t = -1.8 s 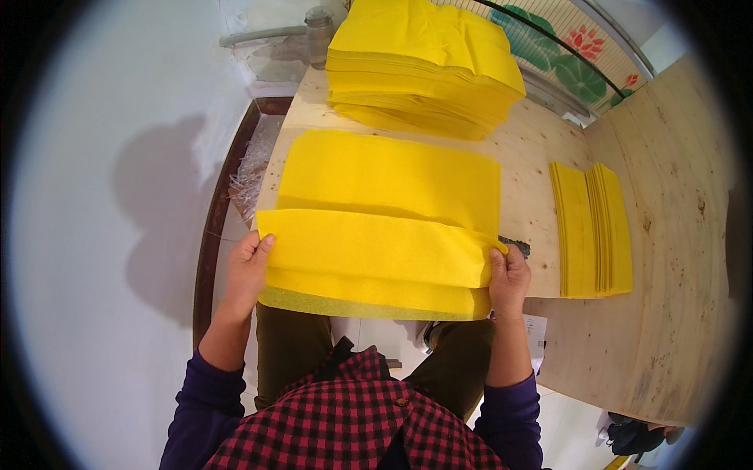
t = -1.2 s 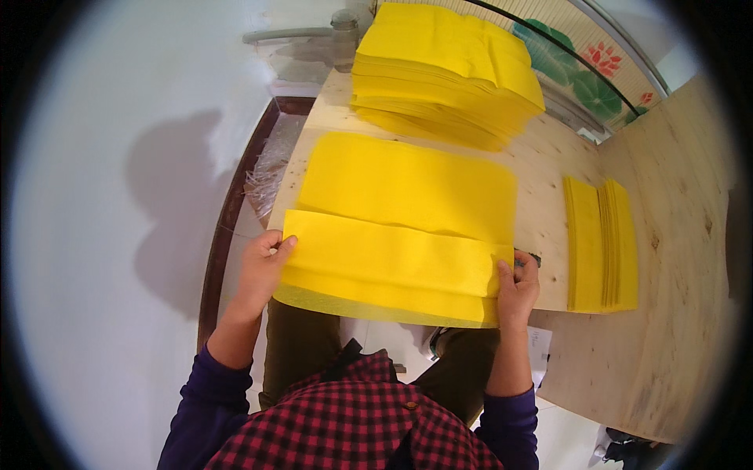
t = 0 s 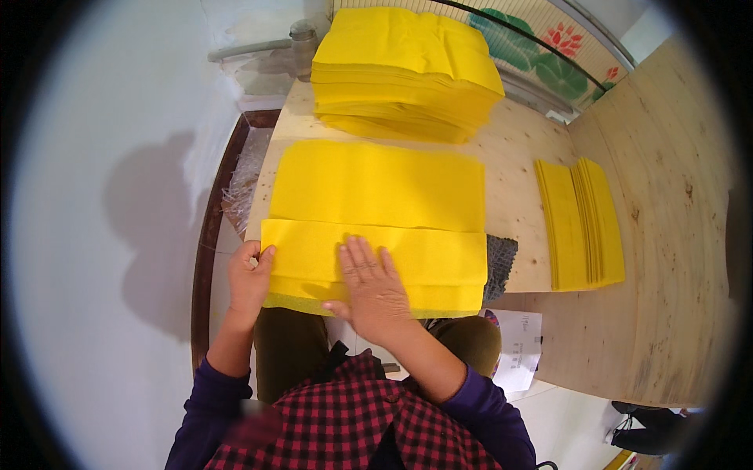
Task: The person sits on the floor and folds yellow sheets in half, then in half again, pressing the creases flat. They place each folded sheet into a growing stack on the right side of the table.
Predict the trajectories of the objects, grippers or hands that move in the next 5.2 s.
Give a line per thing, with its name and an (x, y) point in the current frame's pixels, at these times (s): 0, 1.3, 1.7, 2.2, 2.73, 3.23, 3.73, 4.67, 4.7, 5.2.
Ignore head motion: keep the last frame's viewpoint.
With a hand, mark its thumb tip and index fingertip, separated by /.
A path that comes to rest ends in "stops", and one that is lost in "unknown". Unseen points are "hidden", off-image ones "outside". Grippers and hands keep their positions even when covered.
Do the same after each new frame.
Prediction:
yellow sheet: (379, 221) (370, 218) (378, 215) (380, 220) (376, 217) (377, 218) (367, 197) (375, 196) stops
left hand: (272, 249)/(266, 254) (343, 266)/(318, 221) (336, 263)/(310, 219) (329, 263)/(302, 221) (357, 276)/(348, 232) (307, 273)/(308, 250) (346, 318)/(354, 296) (282, 192)/(282, 186) (285, 192)/(282, 184) (294, 183)/(291, 184)
right hand: (327, 301)/(346, 245) (428, 272)/(462, 240) (326, 286)/(352, 233) (428, 280)/(460, 239) (432, 277)/(466, 238) (414, 284)/(410, 256) (426, 242)/(420, 230) (432, 255)/(423, 237) stops

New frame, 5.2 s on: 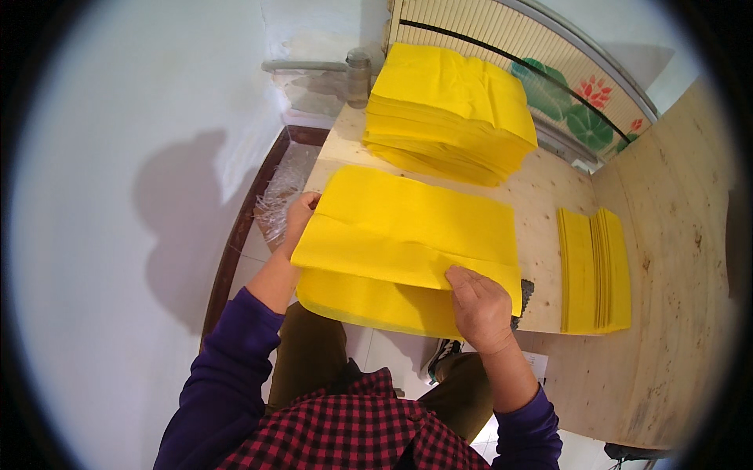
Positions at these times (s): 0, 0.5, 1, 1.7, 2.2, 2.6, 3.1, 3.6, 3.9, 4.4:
yellow sheet: (412, 230) (416, 238) (419, 243) (418, 242) (417, 245) (415, 246) stops
left hand: (338, 203)/(334, 203) (306, 205)/(300, 189) (338, 279)/(357, 262) (345, 271)/(359, 262) (341, 270)/(349, 260) (336, 271)/(341, 259) (301, 238)/(321, 239) (331, 201)/(334, 200) (327, 204)/(330, 202) (322, 205)/(325, 198)
right hand: (460, 290)/(454, 272) (450, 304)/(448, 287) (465, 305)/(461, 289) (487, 307)/(478, 288) (468, 354)/(463, 342) (506, 316)/(494, 305) (511, 301)/(500, 295) (504, 243)/(499, 243) (508, 243)/(505, 241) (508, 245)/(507, 238)

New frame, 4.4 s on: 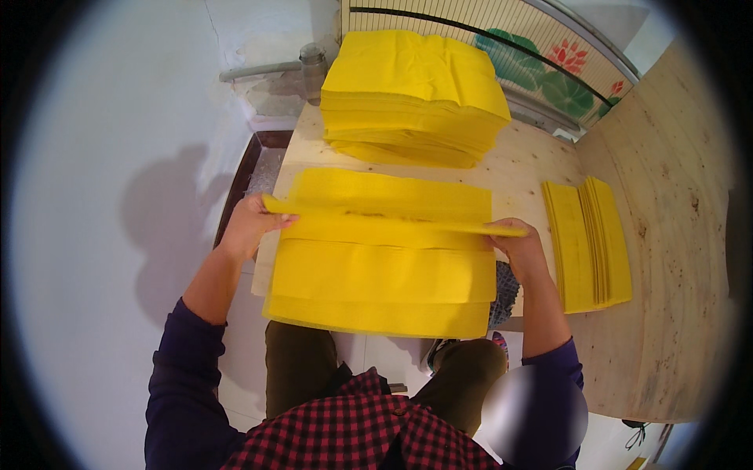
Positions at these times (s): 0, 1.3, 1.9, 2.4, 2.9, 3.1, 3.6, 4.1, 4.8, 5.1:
left hand: (287, 214)/(290, 206) (363, 250)/(359, 218) (361, 260)/(357, 224) unknown
right hand: (490, 230)/(488, 223) (490, 247)/(488, 239) (526, 240)/(512, 223) (516, 237)/(501, 226) (497, 247)/(485, 229) (516, 241)/(510, 222) unknown

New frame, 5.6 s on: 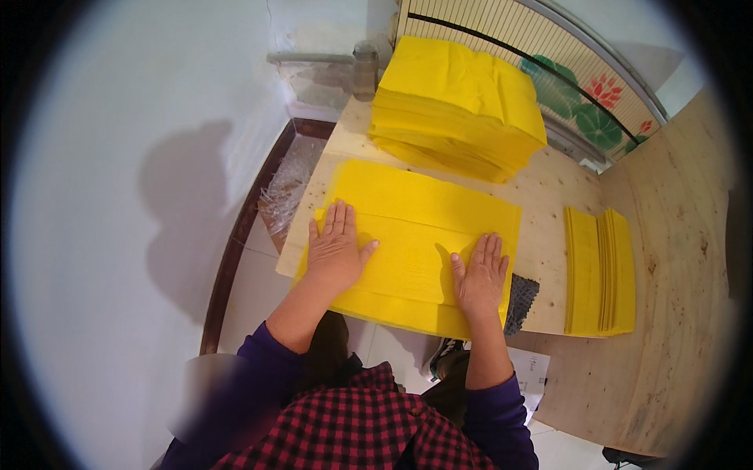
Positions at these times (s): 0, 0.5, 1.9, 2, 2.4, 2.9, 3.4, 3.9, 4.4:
yellow sheet: (409, 258) (410, 260) (405, 256) (407, 258) (410, 257) (415, 258) (454, 251) (589, 247) (576, 270)
right hand: (453, 256)/(488, 236) (369, 241)/(406, 213) (395, 255)/(433, 227) (431, 260)/(467, 234) (484, 249)/(500, 228) (465, 245)/(470, 236) (511, 256)/(509, 241) (603, 287)/(602, 281) (589, 301)/(589, 297)

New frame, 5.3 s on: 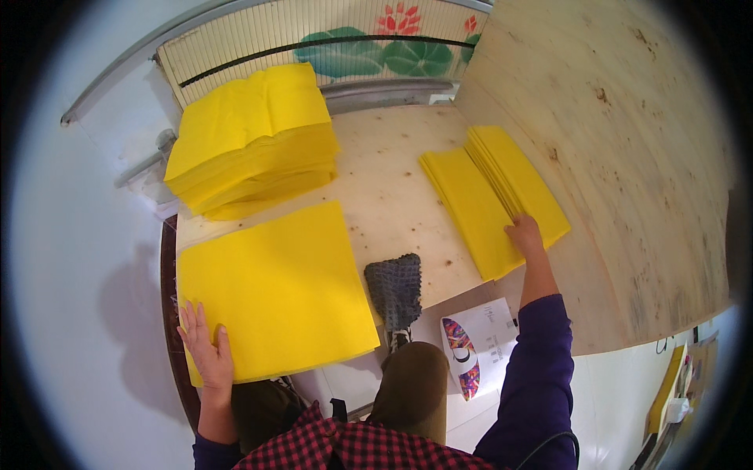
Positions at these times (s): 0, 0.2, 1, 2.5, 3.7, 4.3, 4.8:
right hand: (506, 228)/(513, 222) (506, 228)/(513, 219) (525, 265)/(525, 265) (486, 274)/(510, 261) (495, 278)/(499, 261) (385, 302)/(384, 288) (358, 284)/(366, 267)

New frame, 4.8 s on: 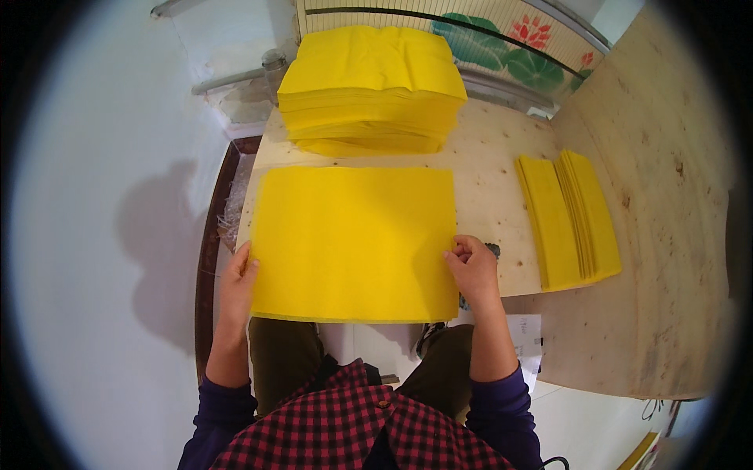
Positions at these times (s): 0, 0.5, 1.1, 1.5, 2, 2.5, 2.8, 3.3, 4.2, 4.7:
left hand: (253, 260)/(251, 242) (260, 266)/(251, 244) (264, 261)/(253, 237) (259, 259)/(248, 235) (286, 258)/(286, 251) (285, 226)/(287, 220) (287, 200)/(291, 192) (279, 202)/(283, 195) (276, 217)/(284, 209) (271, 226)/(278, 217)
right hand: (446, 255)/(455, 241) (443, 250)/(457, 231) (456, 247)/(468, 229) (465, 245)/(475, 229) (438, 258)/(439, 246) (442, 238)/(445, 223) (433, 212)/(437, 196) (434, 220)/(438, 203) (431, 232)/(433, 213) (440, 232)/(442, 213)

